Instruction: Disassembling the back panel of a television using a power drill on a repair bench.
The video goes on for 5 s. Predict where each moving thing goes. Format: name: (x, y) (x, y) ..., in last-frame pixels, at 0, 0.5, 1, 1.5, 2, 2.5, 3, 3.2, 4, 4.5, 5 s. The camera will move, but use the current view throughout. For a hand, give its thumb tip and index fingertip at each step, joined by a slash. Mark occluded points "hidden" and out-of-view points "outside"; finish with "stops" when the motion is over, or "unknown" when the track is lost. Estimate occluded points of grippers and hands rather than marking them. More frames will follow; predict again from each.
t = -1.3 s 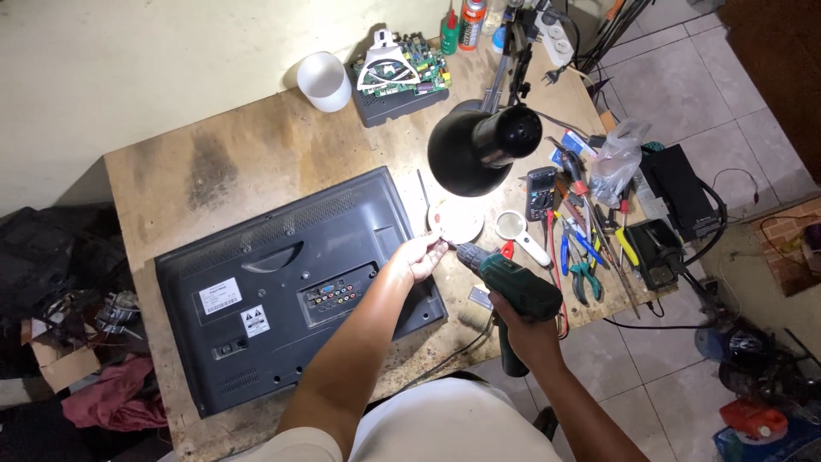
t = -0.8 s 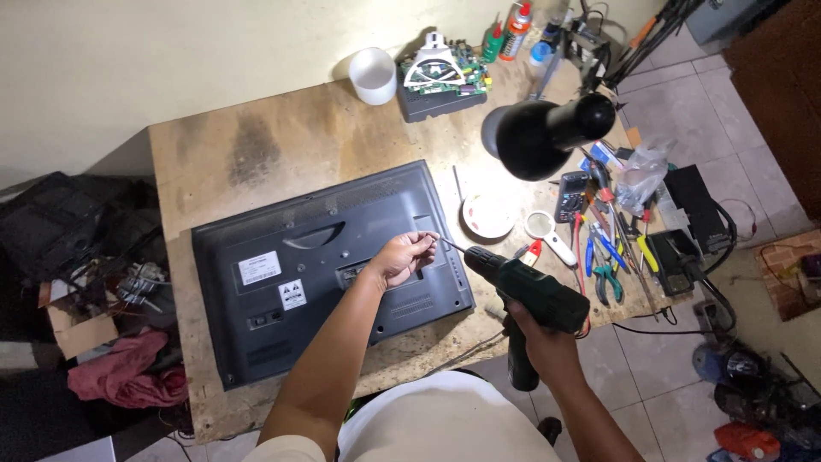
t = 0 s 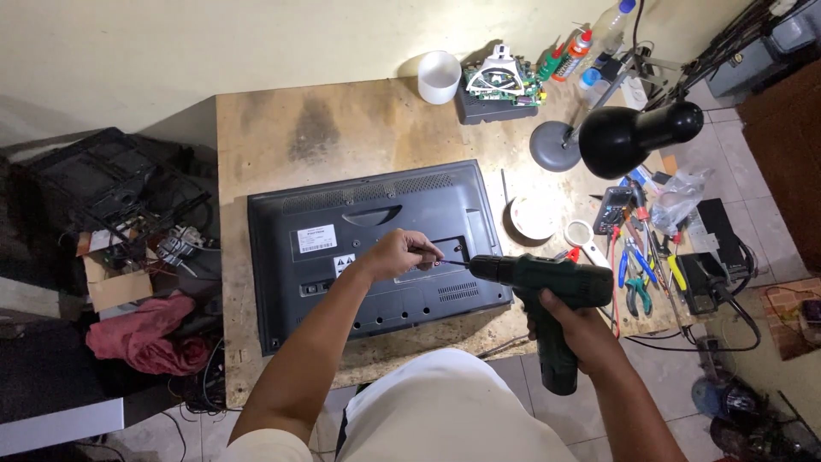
left hand: (435, 258)/(439, 254) (413, 231)/(414, 226) (415, 237)/(416, 232) (412, 242)/(412, 238) (392, 264)/(392, 248) (362, 308)/(327, 278) (360, 317)/(316, 289) stops
right hand: (537, 290)/(545, 282) (527, 281)/(537, 274) (503, 286)/(524, 276) (492, 294)/(512, 283) (452, 303)/(465, 312) (378, 247)/(406, 256) (364, 242)/(392, 254) (364, 238)/(389, 248) (337, 248)/(374, 242) (336, 247)/(373, 242) (335, 245)/(366, 239)

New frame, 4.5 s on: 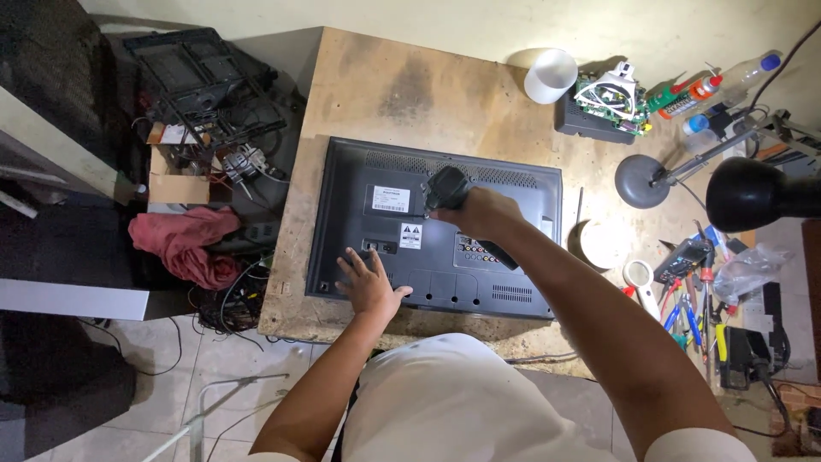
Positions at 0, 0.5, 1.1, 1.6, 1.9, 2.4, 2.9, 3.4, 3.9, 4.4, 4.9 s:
left hand: (406, 290)/(371, 252) (408, 289)/(372, 253) (408, 289)/(371, 253) (408, 289)/(371, 252) (405, 290)/(370, 253) (468, 271)/(461, 245) (568, 281)/(564, 264) (553, 267)/(552, 260) (545, 255)/(539, 256) (426, 260)/(421, 259) (417, 256)/(421, 247)
right hand: (429, 214)/(460, 220) (431, 212)/(456, 216) (432, 211)/(455, 215) (429, 213)/(458, 217) (462, 234)/(491, 246) (641, 318)/(626, 335) (638, 277)/(627, 299) (686, 308)/(674, 318) (638, 331)/(624, 339) (511, 309)/(521, 300) (506, 310)/(506, 305)

